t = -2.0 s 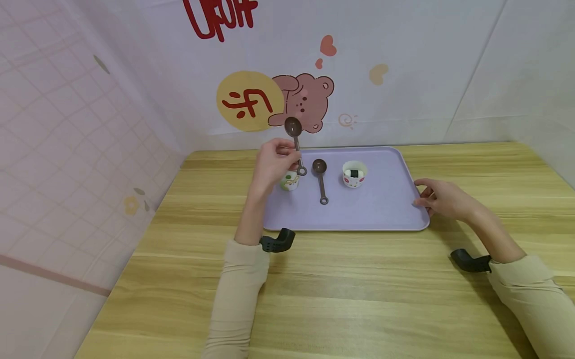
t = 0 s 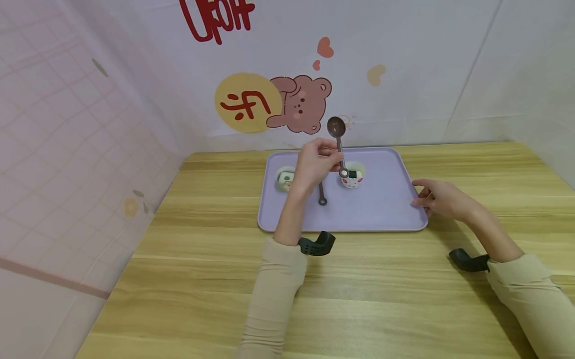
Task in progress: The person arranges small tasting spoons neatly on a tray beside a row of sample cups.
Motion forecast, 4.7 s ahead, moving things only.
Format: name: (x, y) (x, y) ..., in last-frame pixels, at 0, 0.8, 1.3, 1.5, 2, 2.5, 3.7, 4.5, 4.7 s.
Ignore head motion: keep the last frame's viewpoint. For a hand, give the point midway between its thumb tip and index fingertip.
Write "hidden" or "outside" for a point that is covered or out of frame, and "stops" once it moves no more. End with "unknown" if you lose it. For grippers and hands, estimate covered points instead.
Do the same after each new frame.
brown plastic spoon: (340, 145) (356, 148) (362, 150) (364, 151) (371, 156) (377, 162) (388, 174) (390, 179) (388, 179)
left hand: (342, 151) (359, 154) (366, 156) (367, 156) (376, 162) (382, 167) (392, 178) (393, 183) (393, 183)

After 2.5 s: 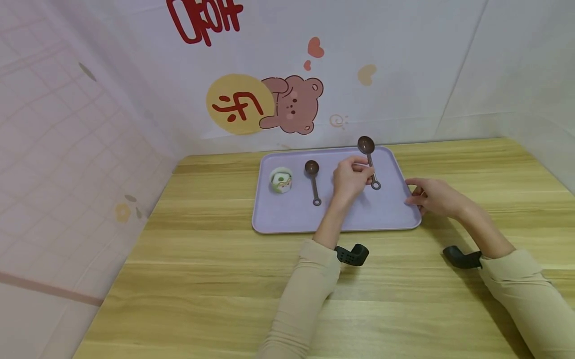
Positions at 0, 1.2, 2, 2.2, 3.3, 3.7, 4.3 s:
brown plastic spoon: (370, 161) (381, 172) (383, 177) (382, 178) (380, 177) stops
left hand: (375, 166) (385, 177) stops

